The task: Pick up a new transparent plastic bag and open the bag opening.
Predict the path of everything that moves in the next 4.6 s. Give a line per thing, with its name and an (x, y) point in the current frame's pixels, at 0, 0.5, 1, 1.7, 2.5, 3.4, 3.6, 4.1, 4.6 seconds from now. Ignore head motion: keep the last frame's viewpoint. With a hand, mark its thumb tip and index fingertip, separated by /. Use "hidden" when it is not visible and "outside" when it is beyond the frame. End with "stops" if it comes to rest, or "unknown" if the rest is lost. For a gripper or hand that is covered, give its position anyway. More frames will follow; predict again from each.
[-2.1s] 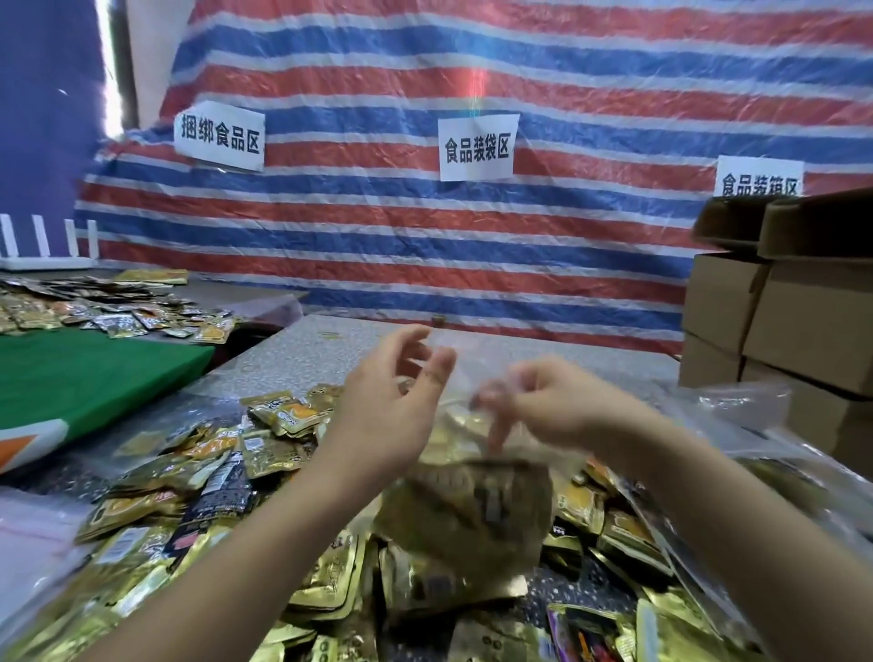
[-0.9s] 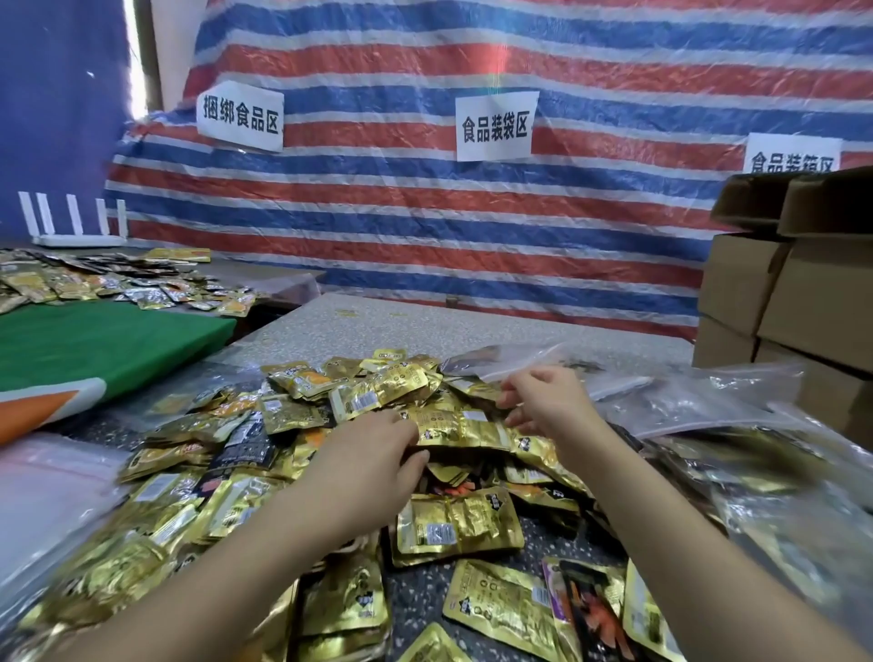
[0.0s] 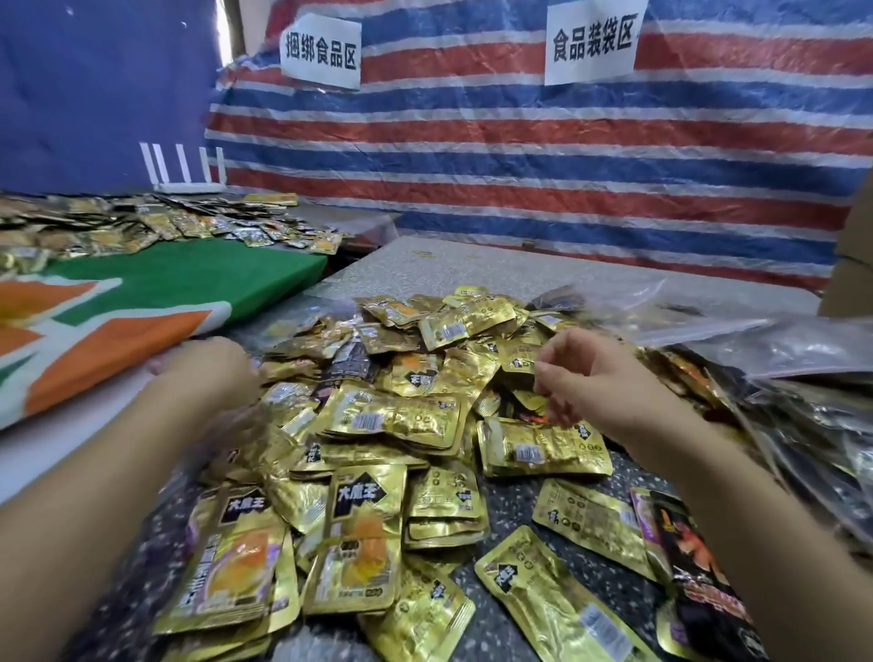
transparent zip bag: (205, 430) (216, 424) (550, 322) (649, 401) (628, 421) (616, 353) (654, 365) (643, 359) (544, 285)
left hand: (256, 366)/(228, 385) (244, 346)/(248, 351) (612, 343)/(640, 318) (613, 333)/(600, 352) (627, 356)/(581, 370) (556, 291)/(542, 315) (630, 300)/(614, 289) (614, 334)/(581, 353) (490, 199)/(471, 241)
right hand: (536, 366)/(537, 375) (513, 376)/(516, 400) (623, 285)/(587, 336) (607, 324)/(593, 350) (592, 358)/(589, 375) (679, 314)/(694, 336) (668, 315)/(669, 335) (670, 296)/(674, 332) (598, 387)/(574, 395)

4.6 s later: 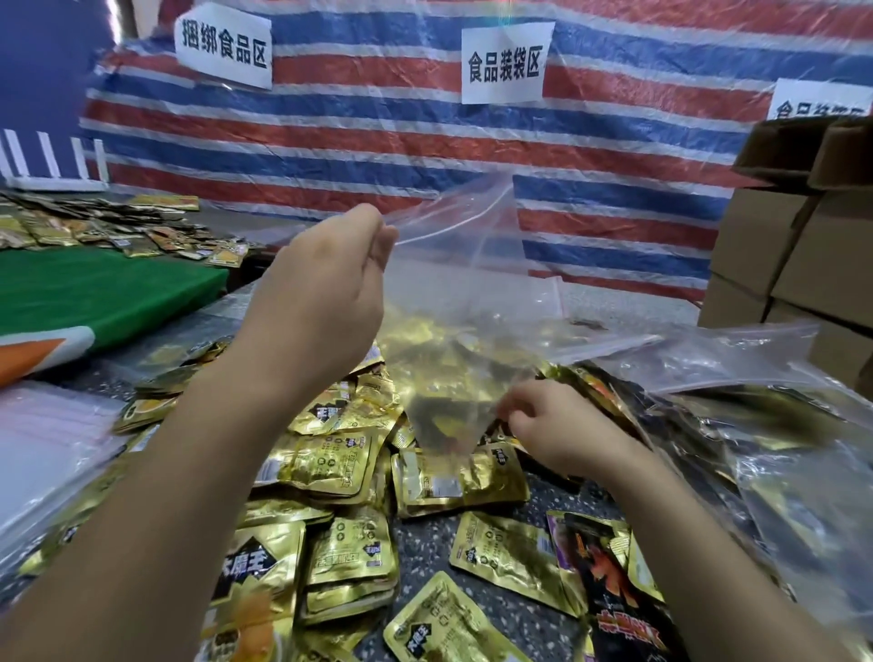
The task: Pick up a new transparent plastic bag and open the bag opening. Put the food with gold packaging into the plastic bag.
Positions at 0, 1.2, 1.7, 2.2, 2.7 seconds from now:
transparent zip bag: (450, 314) (436, 356) (470, 405) (473, 425) (493, 446)
bundle of gold snack packets: (458, 478) (594, 329) (607, 120) (526, 300) (546, 396)
left hand: (388, 220)/(371, 265) (381, 195)/(353, 282) (453, 244)/(414, 318) (439, 239)/(408, 313) (485, 284)/(440, 334)
right hand: (514, 410)/(492, 420) (595, 308)/(590, 300) (618, 122)/(599, 96) (523, 307)/(489, 265) (510, 388)/(511, 366)

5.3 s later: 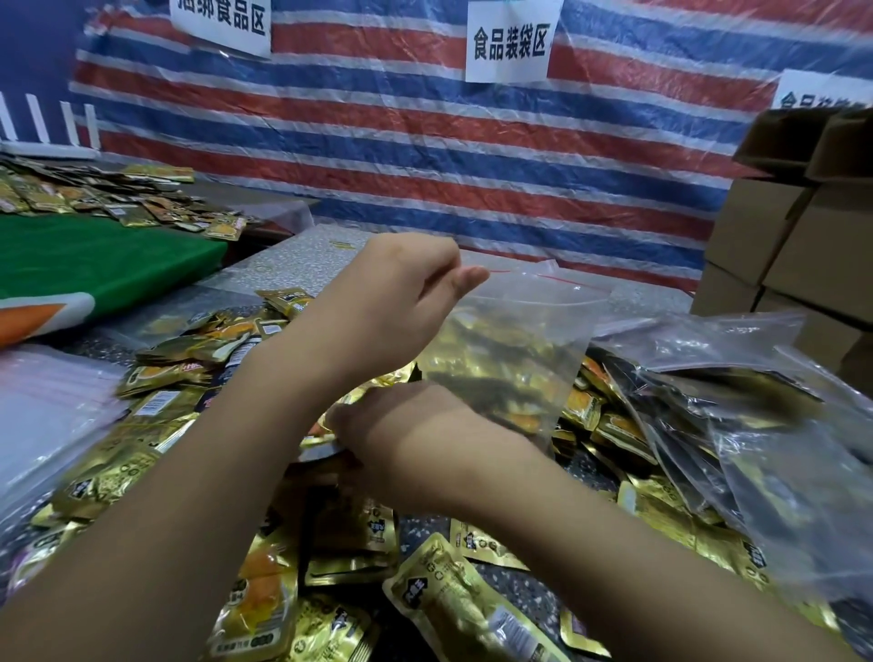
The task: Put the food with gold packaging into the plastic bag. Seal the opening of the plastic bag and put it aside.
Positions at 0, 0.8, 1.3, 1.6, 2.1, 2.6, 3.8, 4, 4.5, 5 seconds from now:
transparent zip bag: (507, 355) (501, 379) (497, 393) (498, 392) (492, 394) (503, 398) (502, 383) (502, 377) (496, 386) (492, 389)
bundle of gold snack packets: hidden (479, 462) (479, 462) (480, 463) (476, 467) (480, 466) (478, 469) (471, 463) (458, 463) (458, 464)
bundle of gold and orange snack packets: (325, 440) (635, 131) (547, 275) (547, 281) (556, 304) (540, 350) (507, 406) (506, 400) (498, 406) (497, 410)
left hand: (482, 265)/(435, 297) (489, 279)/(452, 305) (493, 287)/(460, 305) (457, 275)/(456, 256) (464, 273)/(487, 249) (485, 276)/(511, 257) (468, 237)/(477, 244) (467, 242)/(483, 256) (475, 250)/(494, 263) (480, 246)/(496, 267)
right hand: (357, 447)/(359, 439) (628, 154)/(600, 131) (551, 297)/(520, 277) (552, 303)/(527, 290) (567, 319)/(535, 309) (534, 355)/(548, 360) (505, 267)/(518, 289) (509, 260)/(517, 284) (478, 256)/(488, 270) (482, 255)/(484, 268)

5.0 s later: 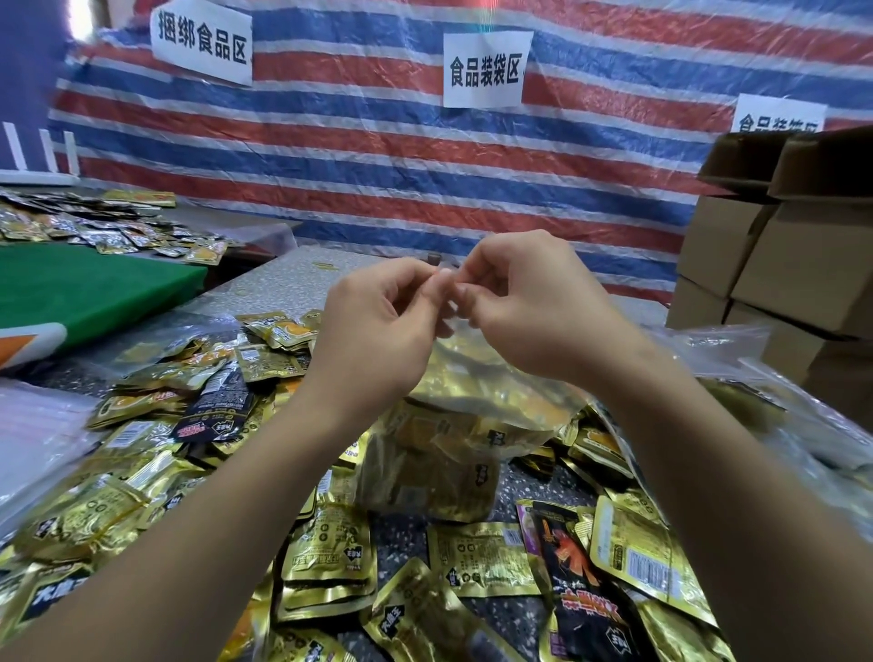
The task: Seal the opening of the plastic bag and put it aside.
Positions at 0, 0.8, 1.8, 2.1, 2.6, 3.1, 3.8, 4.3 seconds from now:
transparent zip bag: (461, 410) (439, 385) (435, 397) (487, 280) (483, 329) stops
bundle of gold snack packets: (428, 485) (386, 481) (405, 461) hidden hidden hidden hidden hidden
bundle of gold and orange snack packets: (464, 430) (428, 421) (451, 400) (453, 264) hidden hidden hidden hidden
left hand: (445, 272)/(460, 292) (394, 232)/(410, 266) (381, 237)/(395, 248) (380, 235)/(394, 242) (417, 268)/(434, 294) (509, 561)/(501, 525) (433, 550)/(425, 529) (230, 385)/(218, 400)
right hand: (447, 280)/(449, 293) (548, 330)/(559, 345) (449, 346)/(442, 366) (516, 264)/(508, 270) (506, 330)/(492, 338) (491, 363)/(490, 390) (486, 483)/(486, 480) (495, 456)/(508, 494)

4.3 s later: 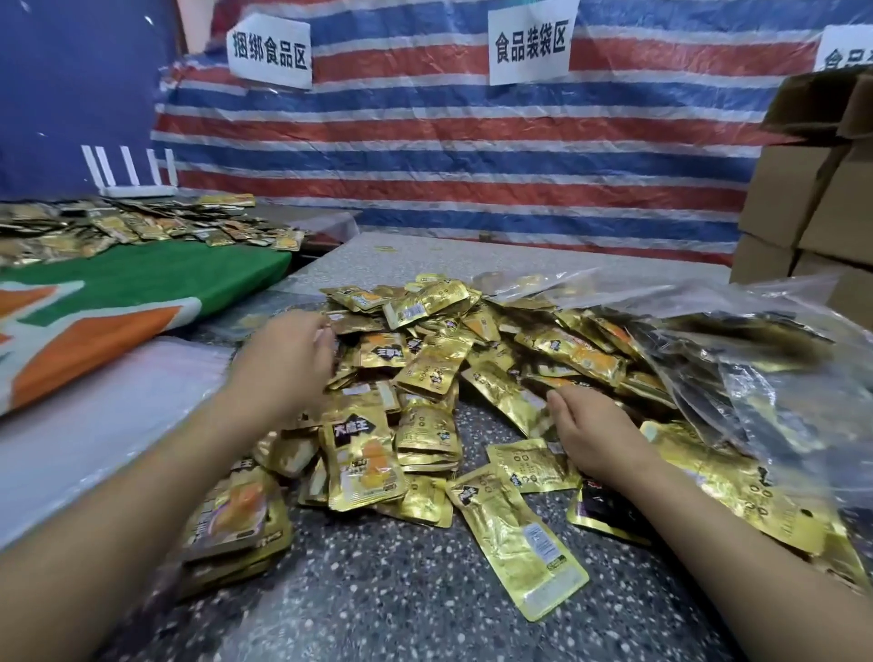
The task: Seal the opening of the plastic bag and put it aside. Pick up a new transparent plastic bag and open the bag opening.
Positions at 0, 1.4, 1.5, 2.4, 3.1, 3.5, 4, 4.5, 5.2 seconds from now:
transparent zip bag: hidden (509, 403) (509, 384) (536, 442) (528, 454) (525, 412) (523, 396) (513, 374) (453, 324)
bundle of gold snack packets: (505, 396) (505, 396) (505, 396) (505, 396) (505, 396) (505, 396) (505, 396) (505, 396) (519, 416)
left hand: (332, 330)/(323, 343) (511, 406)/(533, 372) (531, 420)/(534, 372) (508, 420)/(495, 431) (503, 439)/(506, 444) (471, 389)/(479, 403) (477, 369)/(480, 347) (449, 379)/(444, 388) (397, 332)/(393, 333)
right hand: (548, 392)/(561, 424) (533, 357)/(525, 380) (528, 358)/(524, 380) (497, 412)/(498, 429) (483, 424)/(493, 436) (517, 386)/(529, 403) (547, 360)/(547, 384) (562, 331)/(557, 367) (488, 394)/(491, 374)

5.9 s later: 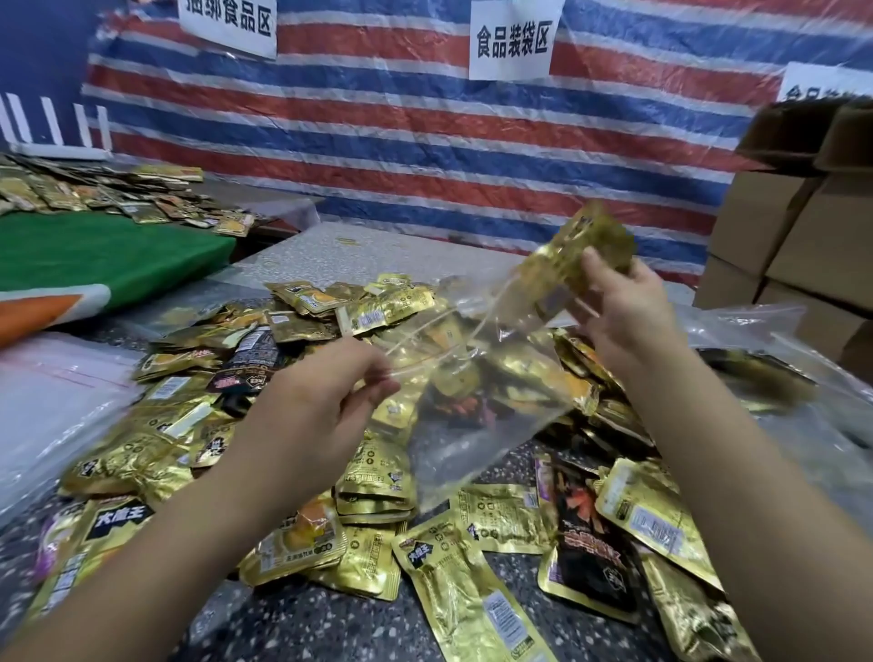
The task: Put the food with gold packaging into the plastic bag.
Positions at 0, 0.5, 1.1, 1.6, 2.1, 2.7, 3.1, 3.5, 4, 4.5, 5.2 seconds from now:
transparent zip bag: (471, 389) (492, 419) (461, 435) (468, 398) (458, 396) (460, 397) (460, 398) (464, 398) (495, 421) (487, 431) (485, 448)
bundle of gold snack packets: (562, 270) (470, 292) (448, 462) (462, 480) (473, 483) (471, 487) (472, 484) (461, 495) (483, 491) stops
black-fronted snack packet bundle: (589, 538) (589, 538) (589, 538) (589, 538) (589, 538) (587, 547) (561, 484) (526, 473) (558, 162) (489, 230) (475, 369)
left hand: (391, 384)/(387, 389) (403, 406)/(400, 405) (400, 381)/(397, 386) (394, 344)/(395, 353) (368, 347)/(371, 362) (373, 351)/(375, 367) (375, 353)/(377, 366) (380, 358)/(382, 369) (415, 382)/(415, 394) (415, 379)/(411, 388) (418, 393)/(415, 387)
right hand: (579, 258)/(574, 254) (482, 282)/(460, 254) (440, 367)/(462, 364) (463, 251)/(479, 289) (567, 435)/(570, 462) (604, 545)/(531, 489) (566, 497)/(562, 465) (537, 477)/(520, 474) (574, 202)/(553, 169) (513, 259)/(502, 200) (500, 378)/(484, 375)

